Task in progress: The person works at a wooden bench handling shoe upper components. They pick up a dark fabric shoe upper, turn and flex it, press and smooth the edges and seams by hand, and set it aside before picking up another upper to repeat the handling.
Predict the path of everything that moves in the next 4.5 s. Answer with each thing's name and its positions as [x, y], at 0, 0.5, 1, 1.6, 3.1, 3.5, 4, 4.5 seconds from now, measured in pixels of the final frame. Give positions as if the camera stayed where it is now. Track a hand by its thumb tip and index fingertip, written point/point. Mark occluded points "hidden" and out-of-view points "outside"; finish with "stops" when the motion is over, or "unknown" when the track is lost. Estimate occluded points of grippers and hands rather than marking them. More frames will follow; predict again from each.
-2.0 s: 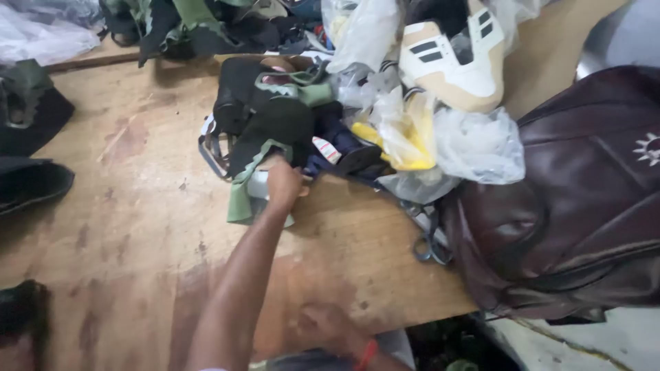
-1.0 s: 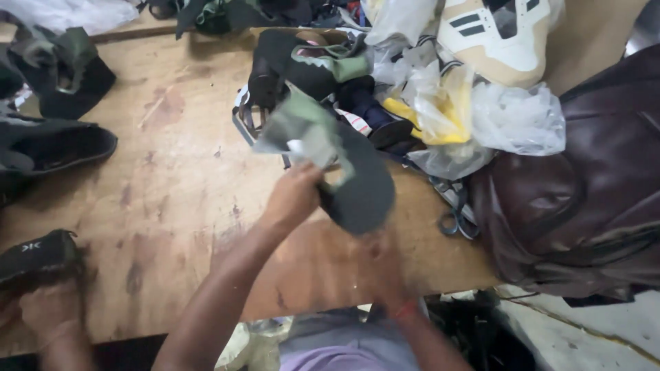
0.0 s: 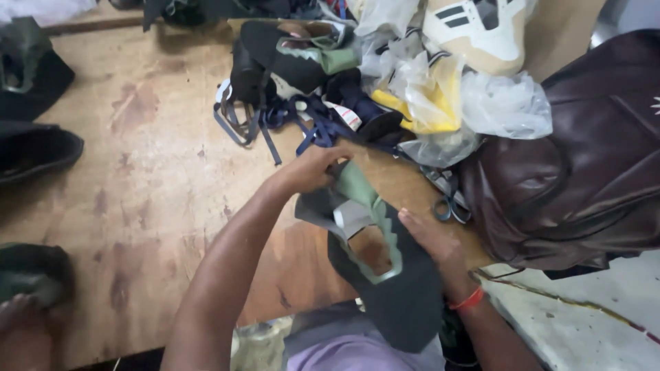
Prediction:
black and green fabric shoe upper: [379, 253] [395, 257] [395, 239] [357, 191] [371, 188] [366, 199] [364, 199] [376, 182]
left hand: [330, 183]/[349, 153] [362, 182]/[389, 167] [372, 172]/[372, 163] [366, 269]/[375, 264] [350, 227]/[351, 217] [353, 239]/[356, 228] [369, 241]/[367, 229] [371, 232]/[362, 206]
right hand: [412, 244]/[403, 214] [425, 242]/[423, 209] [423, 233]/[423, 203] [396, 203]/[395, 203] [376, 215]/[376, 197] [369, 219]/[380, 213] [362, 215]/[370, 213] [370, 201]/[368, 191]

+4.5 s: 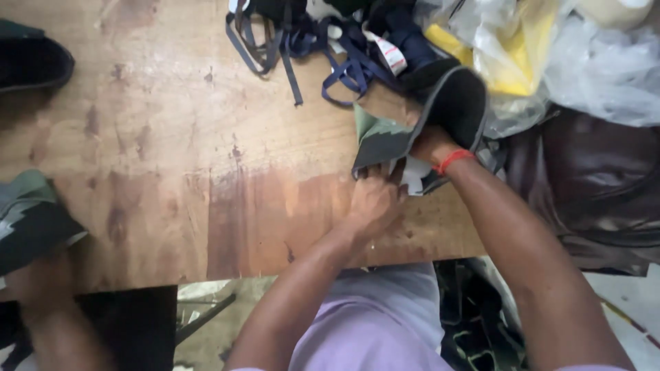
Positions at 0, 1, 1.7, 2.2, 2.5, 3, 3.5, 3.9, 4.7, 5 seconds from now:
black and green fabric shoe upper: [418, 126] [414, 159] [394, 128] [397, 149] [402, 139] [394, 147] [400, 142] [398, 160] [410, 154] [404, 169]
left hand: [407, 188]/[400, 156] [415, 193]/[424, 165] [375, 138]/[381, 140] [369, 197]/[390, 183] [386, 155]/[387, 155] [384, 172]/[382, 150] [386, 161]/[396, 148] [379, 196]/[396, 177] [376, 193]/[388, 180] [374, 205]/[390, 184]
right hand: [401, 145]/[400, 132] [405, 169]/[406, 144] [410, 198]/[401, 176] [402, 177]/[398, 155] [409, 181]/[401, 158] [407, 190]/[401, 173] [414, 189]/[414, 153] [412, 192]/[402, 169] [422, 197]/[412, 169] [412, 213]/[414, 175]

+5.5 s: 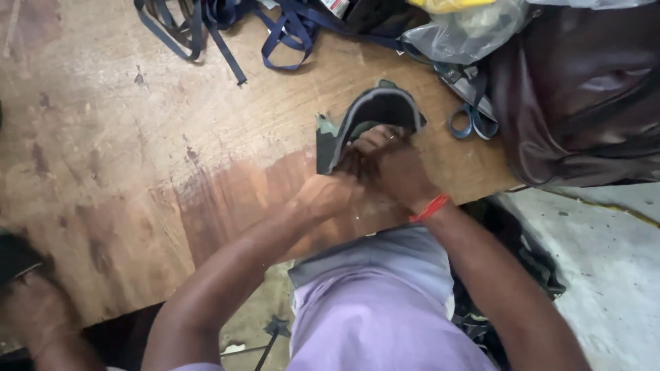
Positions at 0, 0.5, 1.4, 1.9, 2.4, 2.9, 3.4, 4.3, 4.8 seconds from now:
black and green fabric shoe upper: [369, 118] [370, 104] [305, 116] [313, 123] [331, 126] [378, 101] [361, 107] [336, 117] [331, 142]
left hand: [354, 195]/[352, 198] [351, 178]/[347, 177] [319, 132]/[322, 122] [320, 144]/[327, 119] [357, 155]/[352, 115] [366, 151]/[360, 137] [366, 123]/[361, 123] [345, 121]/[350, 107] [340, 153]/[341, 126]
right hand: [369, 156]/[365, 144] [382, 146]/[377, 136] [342, 127]/[333, 113] [353, 136]/[347, 121] [365, 129]/[354, 111] [381, 112]/[381, 107] [376, 114]/[376, 108] [367, 146]/[370, 139] [372, 143]/[365, 131]

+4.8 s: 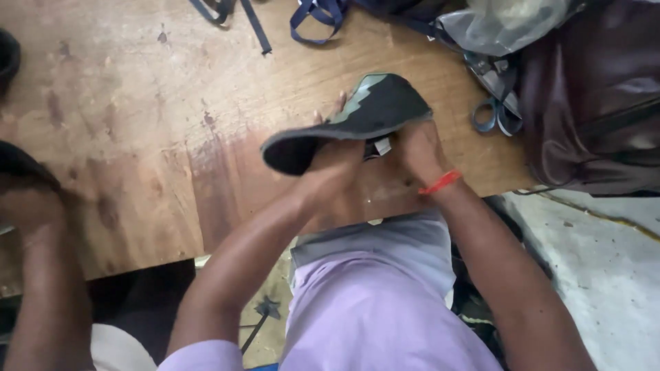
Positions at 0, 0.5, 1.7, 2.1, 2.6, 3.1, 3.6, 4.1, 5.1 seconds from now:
black and green fabric shoe upper: [353, 124] [361, 116] [373, 106] [366, 115] [366, 113] [362, 107] [370, 106] [369, 89] [377, 115]
left hand: [361, 136]/[365, 108] [369, 124]/[377, 109] [379, 118]/[387, 97] [378, 126]/[381, 107] [379, 116]/[382, 93] [389, 129]/[395, 108] [388, 127]/[395, 105] [380, 101]/[391, 81] [372, 124]/[383, 98]
right hand: [394, 130]/[389, 117] [398, 128]/[390, 108] [403, 125]/[400, 108] [398, 135]/[396, 117] [399, 132]/[393, 114] [401, 120]/[400, 114] [411, 147]/[406, 132] [404, 131]/[408, 128] [406, 144]/[409, 141]

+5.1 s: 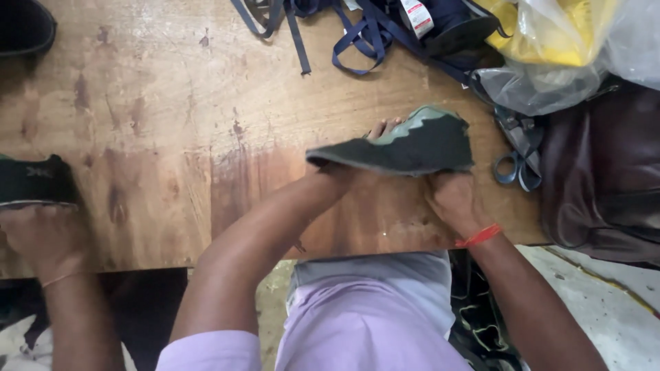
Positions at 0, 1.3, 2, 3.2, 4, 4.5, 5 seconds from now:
black and green fabric shoe upper: [400, 147] [396, 144] [387, 148] [433, 140] stops
left hand: [393, 155]/[408, 132] [399, 197]/[409, 157] [395, 202]/[393, 175] [402, 179]/[400, 135] [399, 180]/[400, 142] [395, 143]/[402, 131] [378, 156]/[387, 144]
right hand: [425, 180]/[429, 177] [397, 191]/[404, 161] [388, 158]/[385, 140] [436, 165]/[418, 140] [408, 174]/[410, 160] [416, 138]/[422, 124] [436, 154]/[420, 134]

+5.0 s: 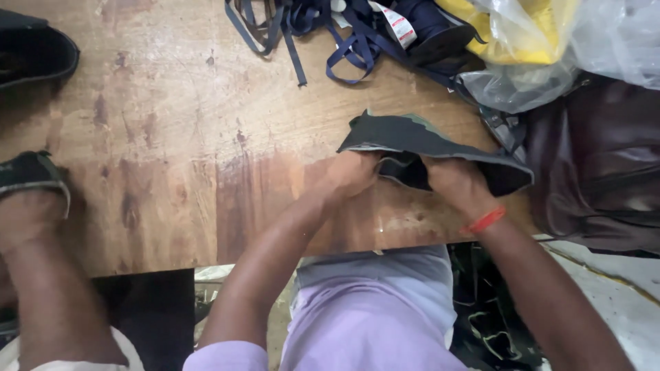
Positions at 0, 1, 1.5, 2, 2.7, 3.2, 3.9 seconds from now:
black and green fabric shoe upper: [428, 148] [420, 156] [427, 144] [431, 145] [418, 165] [436, 167] [434, 148]
left hand: [377, 164]/[385, 153] [375, 164]/[375, 157] [382, 163]/[384, 154] [383, 176]/[392, 155] [384, 214]/[382, 198] [411, 239]/[415, 199] [430, 234]/[419, 211]
right hand: [431, 160]/[415, 141] [404, 165]/[404, 142] [414, 137]/[413, 131] [419, 133]/[416, 125] [401, 207]/[398, 182] [411, 182]/[408, 175] [392, 179]/[391, 167]

